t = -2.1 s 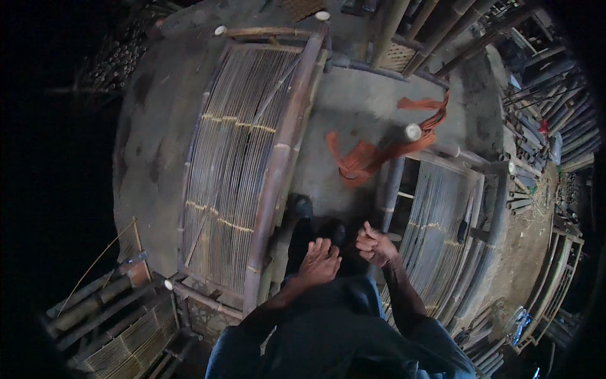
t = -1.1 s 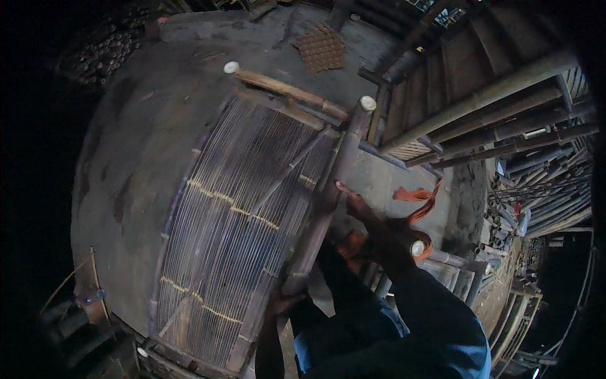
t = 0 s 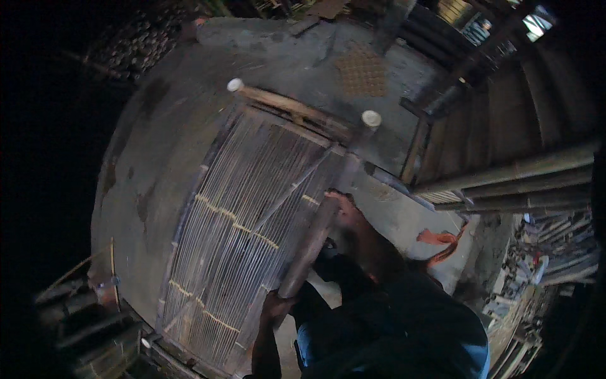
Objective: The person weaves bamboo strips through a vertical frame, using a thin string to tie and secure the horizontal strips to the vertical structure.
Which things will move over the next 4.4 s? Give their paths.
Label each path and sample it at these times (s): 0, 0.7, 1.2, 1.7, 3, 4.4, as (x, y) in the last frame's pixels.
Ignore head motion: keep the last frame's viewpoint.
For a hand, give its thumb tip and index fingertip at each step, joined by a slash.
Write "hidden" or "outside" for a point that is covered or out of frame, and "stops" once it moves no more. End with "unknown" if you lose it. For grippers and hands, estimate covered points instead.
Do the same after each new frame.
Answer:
bamboo bench with slatted seat: (244, 242) (244, 226) stops
left hand: (300, 298)/(289, 292) (330, 314)/(325, 283) outside/(336, 377) (239, 370)/(236, 366) (191, 354)/(197, 355) (384, 365)/(381, 362)
right hand: (332, 209)/(324, 195) (346, 284)/(348, 277) outside outside outside outside

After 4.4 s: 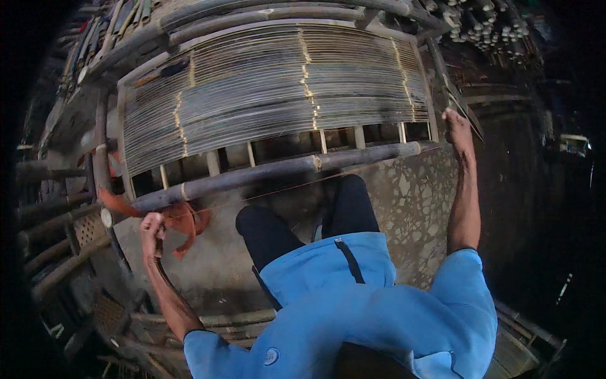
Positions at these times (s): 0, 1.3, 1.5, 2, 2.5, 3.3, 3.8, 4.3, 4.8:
thin orange string: (298, 186) hidden hidden (321, 154) (293, 168) (323, 140) (298, 156) (291, 165) (263, 162)
left hand: (162, 216)/(164, 221) (254, 119)/(259, 111) (298, 118)/(300, 103) (119, 160)/(115, 153) (303, 148)/(284, 160) (198, 162)/(193, 174) (261, 174)/(266, 161) (248, 170)/(246, 179) (150, 160)/(154, 158)
right hand: (448, 109)/(444, 120) (368, 128)/(360, 124) (355, 138)/(355, 137) (439, 153)/(435, 156) (323, 165)/(317, 157) (411, 136)/(411, 131) (333, 153)/(332, 155) (340, 157)/(340, 160) (379, 173)/(379, 178)

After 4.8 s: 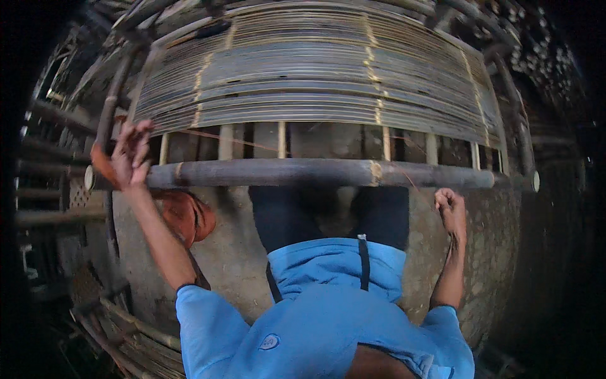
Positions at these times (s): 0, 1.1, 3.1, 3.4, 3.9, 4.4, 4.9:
thin orange string: (275, 150) (296, 201) (298, 171) (297, 172) (309, 183) (311, 174) (306, 175)
left hand: (128, 129)/(135, 127) (100, 153)/(100, 143) (289, 165)/(294, 161) (288, 166)/(294, 163) (305, 182)/(307, 184) (306, 174)/(306, 170) (303, 177)/(306, 168)
right hand: (439, 195)/(437, 202) (482, 233)/(485, 234) (306, 174)/(303, 173) (305, 178)/(304, 179) (323, 184)/(316, 169) (317, 176)/(314, 177) (314, 181)/(315, 175)

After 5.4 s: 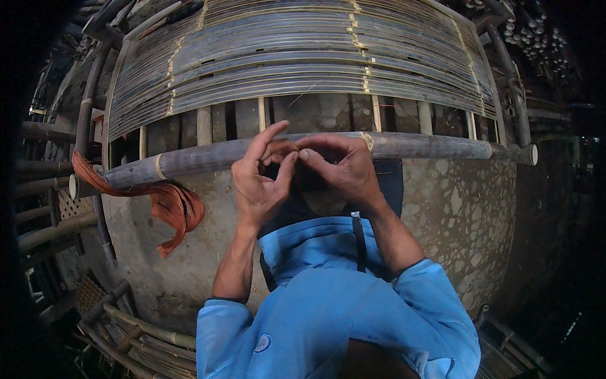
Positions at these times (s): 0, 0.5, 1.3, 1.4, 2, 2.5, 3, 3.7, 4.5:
thin orange string: (298, 153) (303, 152) (291, 154) (292, 150) (323, 134) (373, 185) (461, 132) (465, 138) (465, 137)
left hand: (293, 154)/(284, 124) (294, 151)/(286, 130) (290, 155)/(291, 153) (290, 153)/(292, 151) (272, 153)/(270, 148) (132, 127)/(131, 82) (454, 129)/(448, 128) (455, 136)/(452, 139) (467, 129)/(465, 132)
right hand: (305, 153)/(302, 145) (310, 154)/(306, 144) (303, 153)/(301, 147) (303, 152)/(301, 144) (380, 116)/(381, 109) (460, 147)/(457, 144) (473, 136)/(471, 135) (479, 133)/(473, 138) (469, 145)/(473, 145)

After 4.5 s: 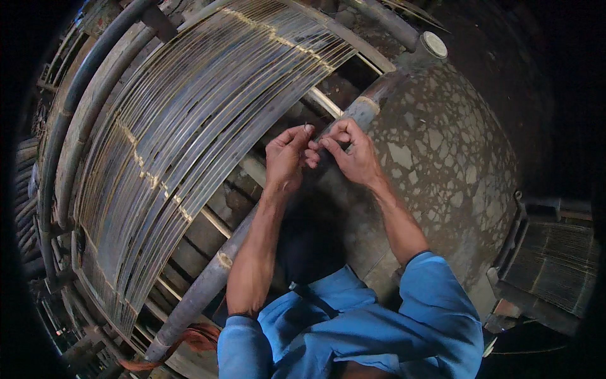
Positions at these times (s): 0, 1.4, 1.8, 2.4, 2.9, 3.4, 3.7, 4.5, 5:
thin orange string: (315, 137) (323, 136) (330, 133) (329, 135) (334, 122) (332, 128) (336, 125) (336, 108) (354, 92)
left hand: (307, 128)/(311, 129) (322, 136)/(323, 135) (326, 141)/(324, 134) (325, 130)/(328, 130) (332, 123)/(335, 126) (330, 127)/(326, 125) (333, 133)/(331, 125) (325, 103)/(323, 114) outside/(333, 20)
right hand: (328, 140)/(334, 132) (328, 135)/(328, 134) (333, 132)/(328, 134) (332, 143)/(332, 135) (338, 122)/(337, 118) (338, 125)/(336, 124) (338, 125)/(332, 131) (349, 101)/(354, 102) (348, 86)/(346, 105)

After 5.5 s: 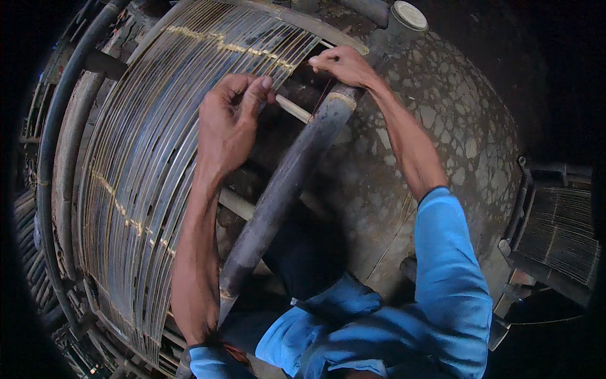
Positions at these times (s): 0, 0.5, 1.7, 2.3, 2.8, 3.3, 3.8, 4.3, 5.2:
thin orange string: (322, 92) (285, 94) (280, 96) (295, 134) (328, 219) (253, 357) (271, 310) hidden hidden
bundle of orange strings: (235, 353) (235, 353) (235, 353) (235, 353) (235, 353) (235, 353) (235, 353) (235, 353) (208, 358)
left hand: (266, 76)/(268, 92) (280, 85)/(273, 100) (276, 66)/(287, 89) (359, 60)/(338, 153) (249, 313)/(263, 311) (161, 377)/outside (240, 344)/(238, 336) (202, 374)/(199, 372) outside
right hand: (315, 57)/(320, 63) (328, 94)/(308, 94) (319, 126)/(314, 121) (348, 114)/(354, 91) (343, 184)/(371, 186) (551, 73)/(534, 53) (348, 256)/(348, 251) (477, 62)/(484, 52) (180, 378)/(176, 371)

